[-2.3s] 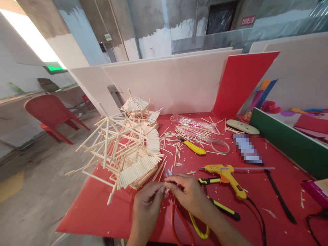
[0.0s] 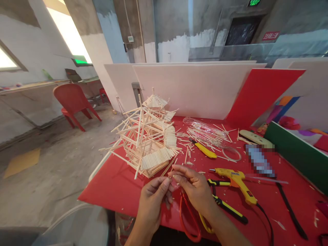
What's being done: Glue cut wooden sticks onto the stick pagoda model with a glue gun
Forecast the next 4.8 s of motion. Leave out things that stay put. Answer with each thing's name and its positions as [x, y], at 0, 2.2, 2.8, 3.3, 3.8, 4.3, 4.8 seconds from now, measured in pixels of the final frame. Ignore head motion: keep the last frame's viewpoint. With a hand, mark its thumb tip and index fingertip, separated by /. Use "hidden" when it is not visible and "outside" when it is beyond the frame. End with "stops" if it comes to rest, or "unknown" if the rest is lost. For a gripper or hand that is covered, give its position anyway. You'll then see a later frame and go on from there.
yellow hot glue gun: [236, 178] hidden [179, 172] [228, 161] [238, 169] stops
scissors with red and yellow handles: [189, 208] [189, 208] [189, 208] [189, 208] [189, 208] [192, 198] [193, 211]
short cut wooden stick: [170, 179] [143, 188] [144, 193] [163, 190] [185, 183] [176, 187] [170, 183]
left hand: [170, 179]/[171, 182] [142, 190]/[140, 186] [142, 193]/[139, 189] [164, 193]/[160, 188] [186, 188]/[179, 184] [177, 189]/[172, 186] [172, 187]/[167, 183]

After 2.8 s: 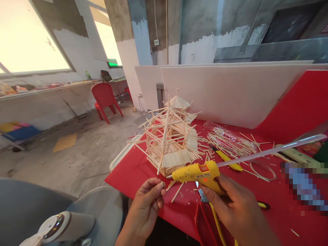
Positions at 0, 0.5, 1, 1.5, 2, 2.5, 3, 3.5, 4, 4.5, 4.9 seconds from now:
yellow hot glue gun: [204, 175] [259, 176] [271, 188] [271, 188] [271, 188] [271, 188] [271, 188] [271, 188] [269, 187] [234, 173] [197, 158]
scissors with red and yellow handles: [206, 208] [206, 208] [206, 208] [207, 206] [208, 220] [203, 208] [203, 202] stops
short cut wooden stick: [165, 187] [183, 189] [206, 187] [196, 190] [189, 184] [185, 183] [196, 196] [196, 201] [180, 183] [162, 174] [161, 172]
left hand: [164, 186]/[159, 183] [185, 192]/[180, 186] [208, 193]/[199, 187] [197, 191]/[191, 188] [192, 189]/[185, 184] [186, 187]/[182, 186] [200, 199]/[196, 198] [201, 203]/[198, 209] [180, 186]/[178, 186] [163, 177]/[162, 178] [163, 174]/[162, 173]
right hand: [205, 186]/[206, 184] [254, 181]/[255, 186] [249, 198]/[247, 189] [222, 230]/[213, 199] [210, 235]/[209, 205] [212, 216]/[209, 197] [197, 194]/[195, 196] [199, 198]/[197, 205] [274, 196]/[277, 198] unknown

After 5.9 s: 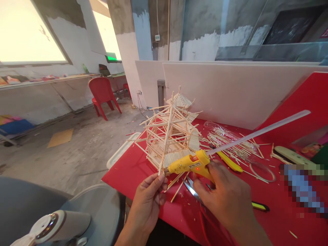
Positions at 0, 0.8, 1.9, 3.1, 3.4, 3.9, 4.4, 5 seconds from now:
yellow hot glue gun: [195, 163] [191, 158] [192, 159] [192, 158] [193, 158] [192, 159] [191, 158] [195, 158]
left hand: [165, 176]/[165, 177] [163, 173]/[162, 173] [164, 172]/[163, 171] [164, 170]/[163, 170] [164, 170]/[162, 171] [163, 170]/[163, 171] [162, 171]/[163, 171] [163, 176]/[161, 176]
right hand: [199, 174]/[203, 163] [197, 167]/[199, 157] [198, 168]/[200, 158] [198, 169]/[201, 159] [198, 169]/[201, 159] [196, 169]/[200, 159] [195, 168]/[199, 158] [197, 168]/[203, 159]

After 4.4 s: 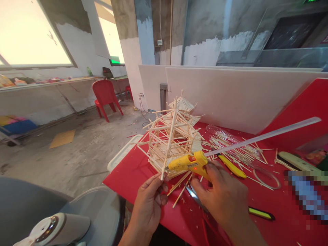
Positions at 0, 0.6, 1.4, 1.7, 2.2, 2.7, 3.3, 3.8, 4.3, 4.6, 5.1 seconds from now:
left hand: [165, 175]/[166, 175] [166, 180]/[163, 180] [165, 179]/[164, 180] [165, 180]/[163, 179] [163, 180]/[161, 182] [163, 180]/[162, 181] [164, 179]/[162, 179] [168, 177]/[165, 178] stops

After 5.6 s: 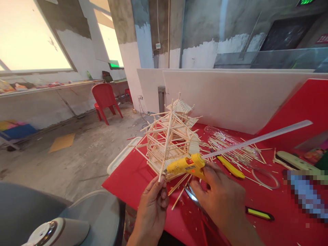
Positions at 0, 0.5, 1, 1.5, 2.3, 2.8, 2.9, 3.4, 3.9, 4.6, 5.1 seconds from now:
yellow hot glue gun: [192, 165] [197, 163] [194, 162] [191, 161] [176, 155] [191, 152] [217, 143] [245, 156] [220, 152] [213, 151] [212, 150]
left hand: [166, 178]/[163, 179] [165, 178]/[162, 179] [163, 177]/[161, 177] [163, 176]/[162, 176] [157, 177]/[159, 177] [153, 176]/[155, 176] [151, 177]/[153, 177] [188, 189]/[187, 188] [199, 169]/[200, 170] [199, 165]/[198, 174] [198, 165]/[198, 174]
right hand: [198, 174]/[200, 165] [192, 176]/[201, 165] [192, 174]/[200, 164] [188, 172]/[198, 161] [184, 161]/[184, 150] [191, 161]/[199, 153] [202, 159]/[220, 158] [246, 171]/[251, 172] [226, 158]/[229, 152] [223, 157]/[221, 149] [224, 157]/[221, 148]

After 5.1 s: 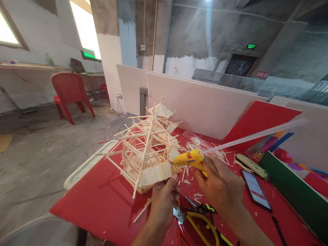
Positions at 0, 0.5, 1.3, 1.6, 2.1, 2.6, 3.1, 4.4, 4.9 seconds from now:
yellow hot glue gun: [192, 159] [193, 159] [196, 161] [197, 162] [200, 163] [196, 161] [191, 159] [220, 172] [233, 192]
left hand: [179, 175]/[178, 184] [178, 175]/[176, 184] [178, 174]/[176, 185] [178, 174]/[176, 186] [179, 174]/[178, 181] [181, 177]/[179, 180] [180, 177]/[179, 181] [188, 191]/[185, 204] [192, 199]/[190, 214]
right hand: [202, 165]/[200, 156] [203, 165]/[200, 156] [206, 166]/[204, 158] [208, 166]/[206, 158] [210, 169]/[210, 160] [202, 166]/[205, 158] [197, 164]/[199, 156] [220, 181]/[217, 179] [230, 200]/[233, 202]

